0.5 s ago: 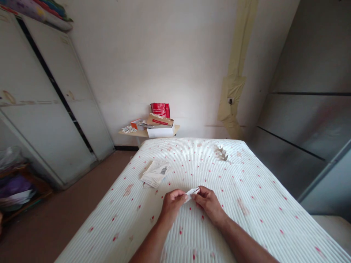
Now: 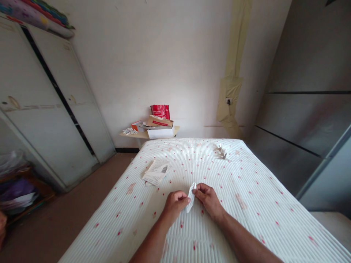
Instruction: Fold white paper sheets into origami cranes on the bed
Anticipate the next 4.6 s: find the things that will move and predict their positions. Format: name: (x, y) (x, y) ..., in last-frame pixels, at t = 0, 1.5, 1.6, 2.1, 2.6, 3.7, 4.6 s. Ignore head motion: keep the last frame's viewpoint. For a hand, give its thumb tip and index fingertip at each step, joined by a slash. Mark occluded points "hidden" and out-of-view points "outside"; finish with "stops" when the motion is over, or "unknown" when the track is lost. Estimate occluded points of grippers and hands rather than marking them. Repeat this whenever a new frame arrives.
left hand: (191, 198)/(187, 205) (185, 201)/(190, 196) (187, 201)/(190, 197) (185, 198)/(188, 197) (185, 202)/(187, 205) (183, 198)/(184, 200) (184, 196)/(184, 198)
right hand: (193, 189)/(196, 195) (192, 192)/(191, 193) (192, 192)/(191, 193) (194, 196)/(189, 195) (194, 203)/(189, 203) (193, 198)/(192, 200) (193, 198)/(189, 195)

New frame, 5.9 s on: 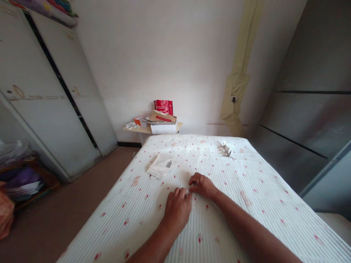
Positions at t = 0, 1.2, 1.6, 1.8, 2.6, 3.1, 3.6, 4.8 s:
left hand: (189, 199)/(192, 196) (192, 202)/(194, 202) (191, 202)/(195, 202) (191, 203)/(194, 202) (184, 203)/(195, 199) (184, 196)/(190, 194) (185, 196)/(186, 178) (183, 191)/(188, 193)
right hand: (192, 189)/(190, 186) (193, 194)/(192, 193) (193, 196)/(191, 191) (194, 195)/(191, 191) (198, 181)/(194, 181) (196, 194)/(192, 191) (193, 195)/(190, 190) (194, 192)/(193, 196)

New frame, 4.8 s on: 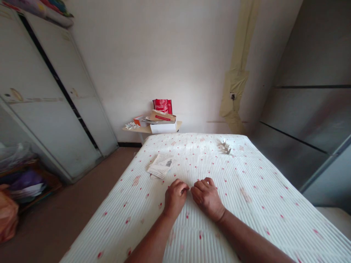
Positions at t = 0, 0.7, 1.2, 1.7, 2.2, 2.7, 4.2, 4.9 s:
left hand: (184, 189)/(189, 191) (183, 202)/(189, 200) (184, 198)/(187, 201) (184, 196)/(186, 198) (185, 195)/(184, 197) (186, 195)/(188, 193) (185, 197)/(187, 191) (188, 205)/(194, 200)
right hand: (194, 190)/(193, 194) (190, 200)/(188, 201) (193, 195)/(191, 199) (193, 191)/(192, 196) (193, 192)/(193, 196) (193, 191)/(192, 195) (196, 195)/(192, 192) (190, 193)/(187, 191)

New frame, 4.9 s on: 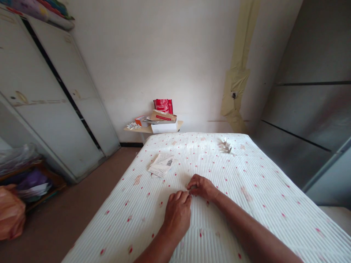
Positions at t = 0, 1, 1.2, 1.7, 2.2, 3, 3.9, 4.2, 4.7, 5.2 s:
left hand: (188, 204)/(195, 199) (189, 205)/(194, 199) (189, 204)/(194, 199) (188, 205)/(194, 199) (183, 205)/(189, 205) (185, 201)/(189, 200) (185, 197)/(188, 196) (189, 197)/(189, 199) (191, 197)/(191, 199) (192, 195)/(191, 198)
right hand: (191, 192)/(187, 190) (188, 188)/(190, 184) (188, 184)/(190, 181) (190, 190)/(192, 185) (195, 185)/(192, 188) (192, 197)/(192, 193) (203, 192)/(203, 189) (204, 194)/(204, 195) (203, 193)/(203, 194) (201, 208)/(200, 198)

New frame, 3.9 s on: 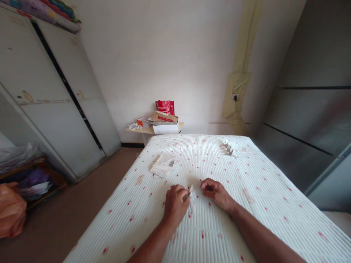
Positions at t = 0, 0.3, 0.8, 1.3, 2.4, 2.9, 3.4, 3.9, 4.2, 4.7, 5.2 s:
left hand: (187, 198)/(190, 197) (190, 198)/(190, 201) (193, 198)/(192, 201) (194, 196)/(193, 200) (191, 195)/(192, 199) (190, 194)/(192, 200) (190, 195)/(192, 199) (192, 198)/(196, 201) (191, 194)/(194, 195) (192, 198)/(197, 201) (195, 198)/(197, 201)
right hand: (205, 194)/(204, 191) (206, 196)/(205, 197) (205, 194)/(205, 196) (203, 209)/(202, 199) (204, 196)/(204, 195) (203, 192)/(200, 185) (204, 187)/(200, 198) (200, 196)/(199, 199) (199, 194)/(198, 197) (198, 197)/(197, 197) (197, 196)/(197, 199)

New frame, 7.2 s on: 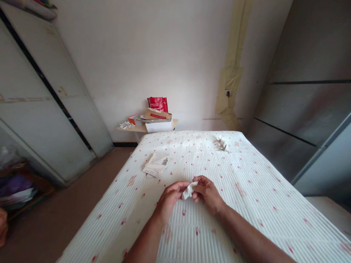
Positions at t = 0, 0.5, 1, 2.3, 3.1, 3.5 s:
small folded white paper: (189, 191) (186, 195) (186, 194) (184, 187) (179, 189) (184, 192)
left hand: (183, 193)/(190, 186) (183, 193)/(186, 195) (183, 193)/(186, 190) (182, 188)/(186, 185) (177, 189)/(181, 187) (182, 193)/(188, 189)
right hand: (192, 186)/(194, 182) (190, 195)/(192, 198) (189, 196)/(188, 196) (186, 191)/(181, 190) (191, 186)/(190, 185) (188, 193)/(186, 194)

